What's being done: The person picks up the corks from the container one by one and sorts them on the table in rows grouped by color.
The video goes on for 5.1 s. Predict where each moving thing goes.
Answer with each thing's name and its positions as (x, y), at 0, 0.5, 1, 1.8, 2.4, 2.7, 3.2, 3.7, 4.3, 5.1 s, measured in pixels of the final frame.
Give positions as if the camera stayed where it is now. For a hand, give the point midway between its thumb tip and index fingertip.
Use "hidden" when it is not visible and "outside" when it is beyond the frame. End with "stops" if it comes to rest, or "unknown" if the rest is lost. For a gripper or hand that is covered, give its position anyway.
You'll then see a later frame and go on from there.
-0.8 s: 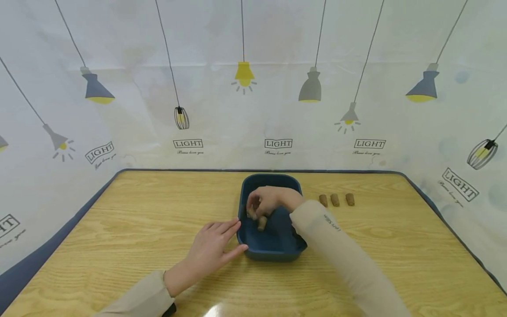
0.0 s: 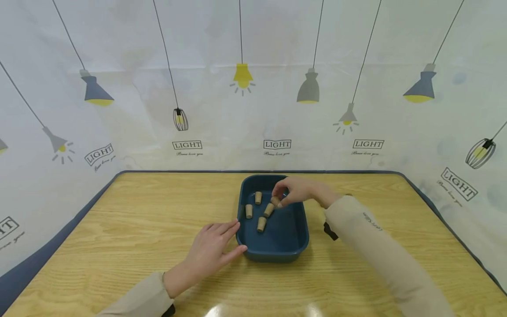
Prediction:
dark brown cork: (276, 203) (298, 196) (323, 193) (354, 202) (364, 202) (367, 203) (364, 200) stops
right hand: (275, 200) (296, 194) (321, 192) (349, 199) (358, 199) (362, 199) (359, 197) (359, 196) (359, 195) (325, 178)

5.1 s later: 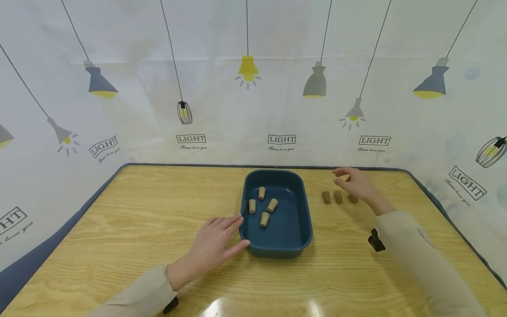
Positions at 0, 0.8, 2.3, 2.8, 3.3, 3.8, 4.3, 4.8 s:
light tan cork: (261, 193) (261, 193) (261, 193) (261, 193) (263, 193) (263, 194) (261, 183) (273, 178)
right hand: (330, 175) (291, 164) (259, 175) (261, 187) (261, 189) (263, 190) (261, 181) (272, 177)

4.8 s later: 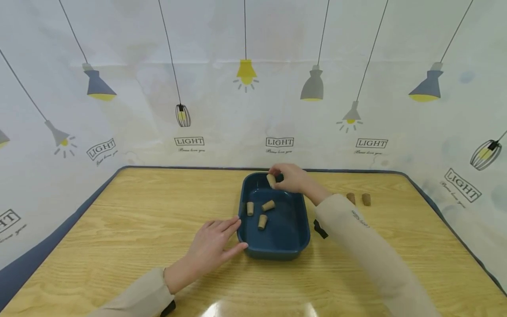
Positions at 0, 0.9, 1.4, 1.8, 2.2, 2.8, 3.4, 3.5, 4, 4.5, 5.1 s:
light tan cork: (271, 180) (301, 192) (314, 200) (320, 207) (327, 212) (331, 219) stops
right hand: (270, 179) (299, 190) (311, 196) (317, 203) (324, 207) (327, 213) (326, 214) (325, 215) (325, 206) (302, 184) (265, 172)

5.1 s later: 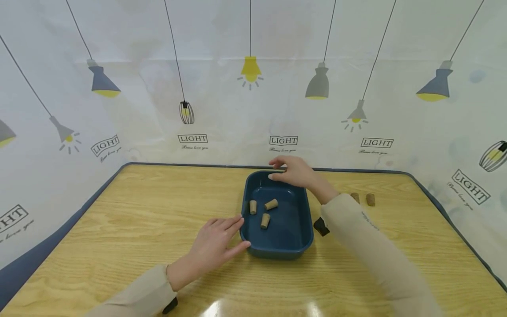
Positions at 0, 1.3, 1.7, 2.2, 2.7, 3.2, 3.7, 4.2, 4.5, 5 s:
light tan cork: (253, 207) (253, 207) (253, 207) (253, 207) (254, 202) (259, 190) (277, 192) (295, 197) (306, 198) (328, 206)
right hand: (269, 170) (253, 199) (253, 203) (252, 204) (254, 198) (258, 187) (274, 190) (292, 194) (302, 195) (323, 202)

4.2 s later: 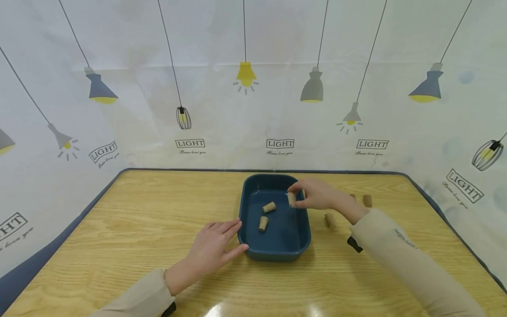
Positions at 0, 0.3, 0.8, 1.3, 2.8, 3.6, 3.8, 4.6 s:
light tan cork: (292, 199) (302, 200) (324, 207) (339, 215) (343, 220) stops
right hand: (289, 196) (299, 197) (320, 204) (335, 212) (338, 215) (313, 176) (299, 171) (265, 174)

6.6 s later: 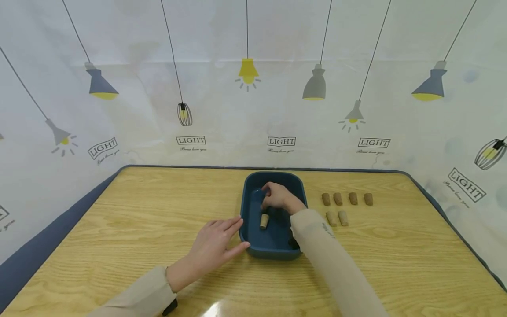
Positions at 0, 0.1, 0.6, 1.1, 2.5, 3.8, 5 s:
light tan cork: (265, 203) (265, 198) (262, 182) (275, 185) (352, 204) (361, 221) (361, 220)
right hand: (262, 196) (261, 193) (259, 180) (270, 183) (344, 200) (353, 213) (311, 178)

